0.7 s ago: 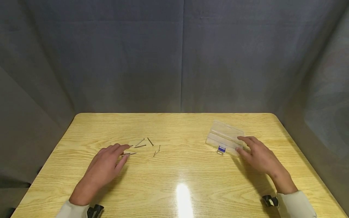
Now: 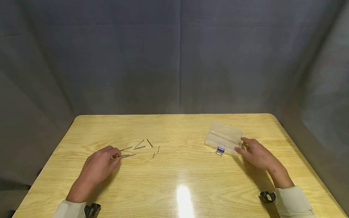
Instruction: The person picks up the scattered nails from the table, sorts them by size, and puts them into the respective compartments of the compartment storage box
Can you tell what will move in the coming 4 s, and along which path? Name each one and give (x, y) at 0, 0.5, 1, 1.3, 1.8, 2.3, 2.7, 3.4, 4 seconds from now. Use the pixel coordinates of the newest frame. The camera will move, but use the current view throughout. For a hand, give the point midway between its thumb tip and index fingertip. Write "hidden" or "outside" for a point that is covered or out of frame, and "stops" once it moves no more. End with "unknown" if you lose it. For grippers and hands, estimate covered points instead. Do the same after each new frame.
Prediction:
long silver nail: (122, 156) (122, 156) (122, 156) (121, 156) (121, 158) (121, 154) (137, 147) (179, 141) (202, 134)
left hand: (125, 156) (125, 154) (124, 155) (123, 156) (120, 158) (120, 156) (135, 150) (171, 141) (194, 133)

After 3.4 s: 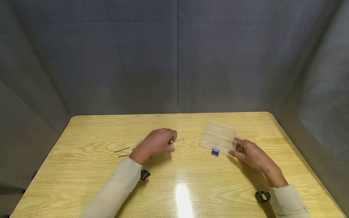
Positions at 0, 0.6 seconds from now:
long silver nail: (176, 141) (200, 133)
left hand: (169, 141) (192, 133)

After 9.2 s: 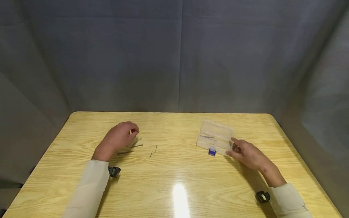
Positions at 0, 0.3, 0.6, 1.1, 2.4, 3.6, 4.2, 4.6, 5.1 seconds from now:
long silver nail: hidden (123, 147) (123, 147) (123, 147) (122, 147) (130, 143) (152, 142) (166, 142) (182, 139)
left hand: (141, 133) (131, 136) (125, 142) (122, 148) (120, 149) (127, 145) (149, 143) (162, 142) (176, 137)

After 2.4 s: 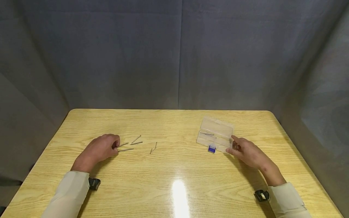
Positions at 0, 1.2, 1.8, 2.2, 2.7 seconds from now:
long silver nail: (122, 145) (129, 140) (152, 140) (166, 140) (182, 136)
left hand: (120, 147) (127, 143) (149, 141) (161, 140) (176, 135)

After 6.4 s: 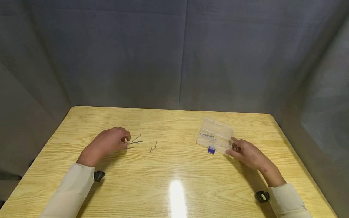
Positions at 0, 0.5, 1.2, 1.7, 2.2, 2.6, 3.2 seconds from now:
long silver nail: (128, 148) (128, 148) (127, 149) (133, 146) (152, 141) (165, 140) (178, 140)
left hand: (132, 141) (125, 147) (123, 150) (130, 147) (149, 141) (159, 140) (171, 138)

